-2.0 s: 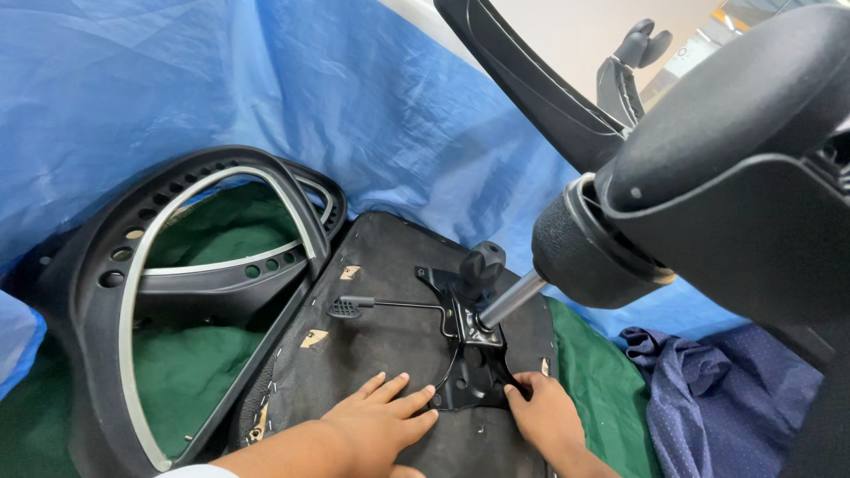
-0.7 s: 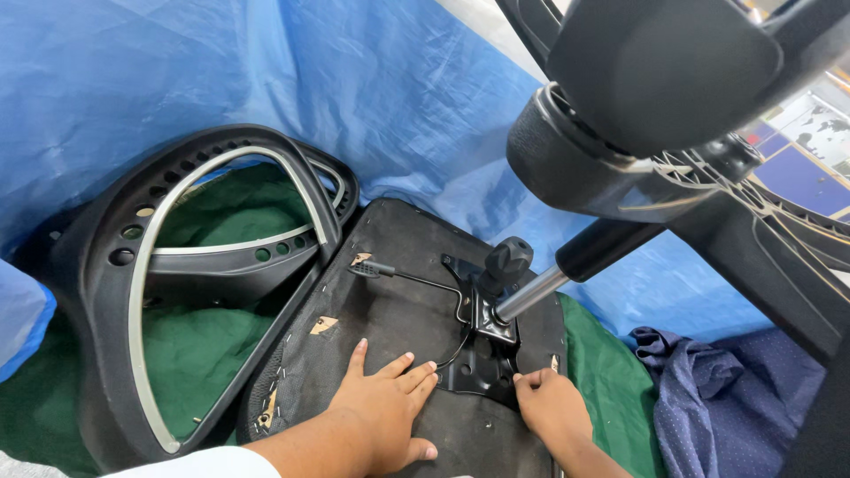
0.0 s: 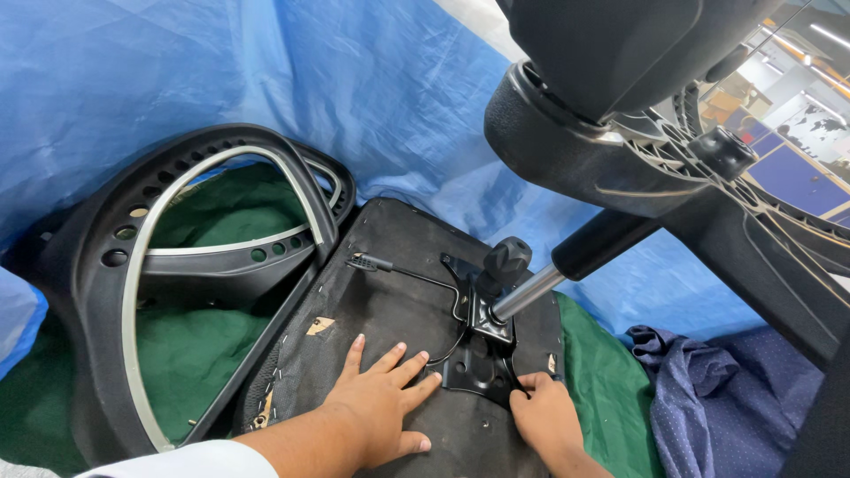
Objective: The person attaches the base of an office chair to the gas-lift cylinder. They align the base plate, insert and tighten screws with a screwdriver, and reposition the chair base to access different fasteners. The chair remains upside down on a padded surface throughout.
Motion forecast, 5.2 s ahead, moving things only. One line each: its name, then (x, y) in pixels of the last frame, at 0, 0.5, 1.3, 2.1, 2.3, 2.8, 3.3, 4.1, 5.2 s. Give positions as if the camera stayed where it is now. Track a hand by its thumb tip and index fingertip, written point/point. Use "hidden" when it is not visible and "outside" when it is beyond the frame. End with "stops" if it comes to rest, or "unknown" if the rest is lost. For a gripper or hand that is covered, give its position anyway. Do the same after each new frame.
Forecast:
right hand: (520, 390)/(525, 382) (523, 399)/(522, 384) (523, 395)/(524, 379) (498, 399)/(523, 375) (498, 399)/(522, 374) (496, 397)/(521, 374) (492, 398)/(519, 375) (495, 403)/(512, 374) (502, 411)/(514, 377)

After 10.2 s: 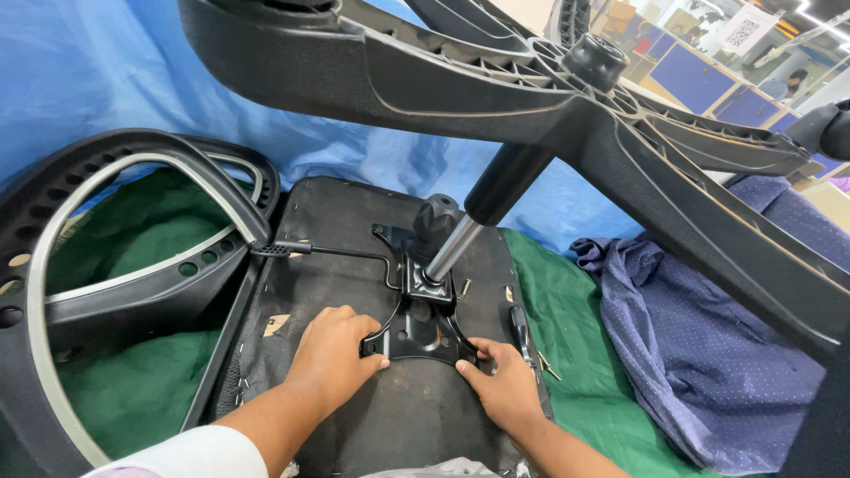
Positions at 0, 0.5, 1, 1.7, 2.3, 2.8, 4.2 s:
left hand: (381, 361)/(379, 330) (382, 362)/(378, 334) (385, 364)/(380, 332) (379, 359)/(381, 329) (376, 355)/(373, 332) (369, 356)/(373, 321) (367, 348)/(369, 318)

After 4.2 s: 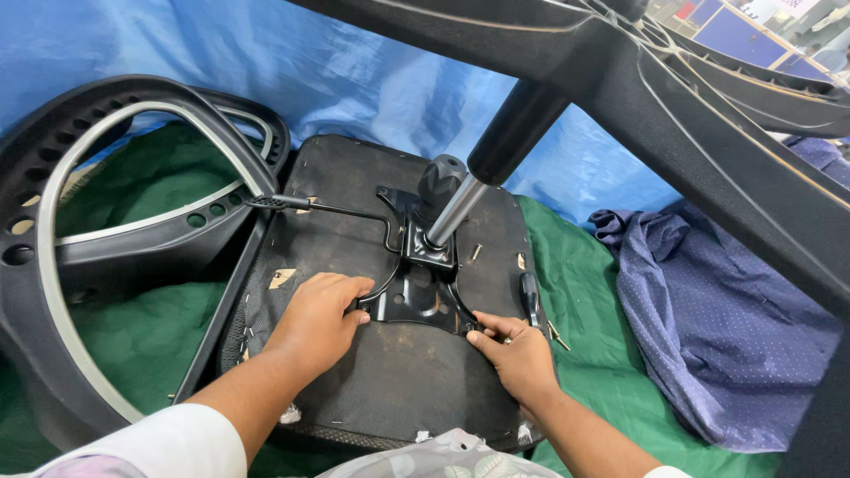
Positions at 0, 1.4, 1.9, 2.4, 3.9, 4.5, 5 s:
small metal screw: (506, 340) (506, 330) (487, 320) (455, 323) (469, 326) hidden hidden
right hand: (470, 338)/(474, 314) (486, 333)/(484, 315) (487, 322)/(483, 300) (463, 332)/(460, 313) (471, 328)/(475, 314) (461, 332)/(475, 321) (469, 331)/(477, 332)

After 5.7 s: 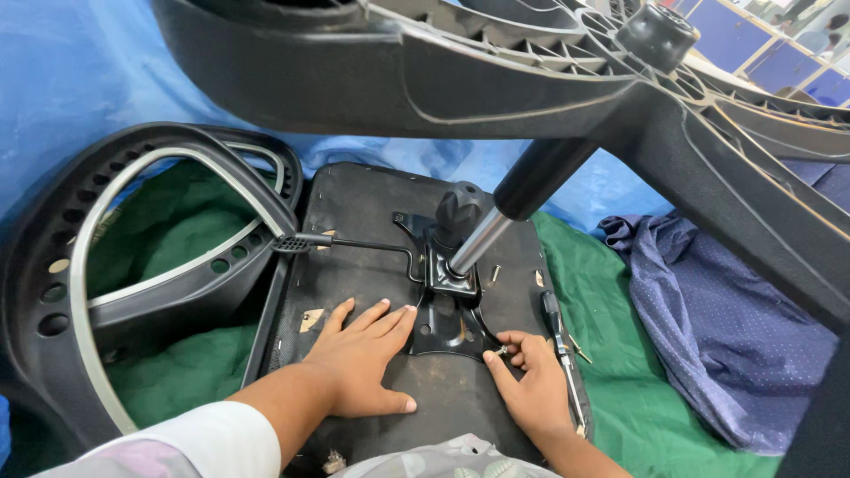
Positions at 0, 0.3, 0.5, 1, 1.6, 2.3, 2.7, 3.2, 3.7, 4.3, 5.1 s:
black five-star wheeled chair base: (637, 80) (637, 80) (637, 80) (637, 80) (637, 80) (697, 92) (688, 94) (684, 92) (692, 80) (667, 79) (667, 79)
black metal seat plate with lever: (450, 287) (449, 287) (443, 284) (453, 286) (461, 292) (533, 355) (549, 351) (563, 354) (573, 350) (474, 294) (474, 294)
left hand: (405, 409)/(409, 312) (381, 405)/(410, 313) (375, 402)/(406, 314) (378, 400)/(413, 317) (396, 394)/(406, 320) (582, 132)/(526, 29) (633, 182)/(569, 78) (704, 208)/(646, 145) (714, 215)/(663, 149) (514, 319)/(508, 305) (473, 401)/(497, 358)
right hand: (490, 358)/(503, 338) (493, 358)/(502, 342) (490, 354)/(501, 335) (500, 353)/(502, 342) (523, 338)/(574, 304) outside outside outside outside (575, 292)/(586, 271) (682, 214)/(573, 202)

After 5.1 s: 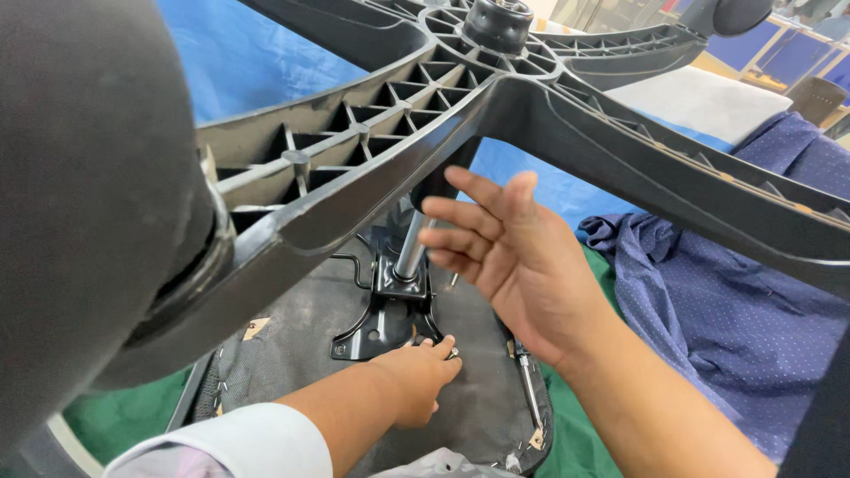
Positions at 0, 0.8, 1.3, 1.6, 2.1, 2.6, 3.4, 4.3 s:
black-handled screwdriver: (519, 353) (519, 353) (521, 322) (510, 328) (543, 288) (534, 299) (509, 305) (506, 306)
left hand: (425, 408)/(453, 363) (424, 413)/(460, 362) (445, 396)/(463, 364) (447, 366)/(453, 371) (443, 355)/(457, 340) (453, 364)/(452, 354) (447, 362)/(448, 346) (367, 365)/(368, 328)
right hand: (538, 192)/(457, 193) (470, 100)/(404, 147) (500, 311)/(510, 288) (499, 332)/(506, 311) (533, 284)/(560, 237) (530, 302)/(566, 252) (531, 303)/(538, 252) (521, 287)/(531, 257)

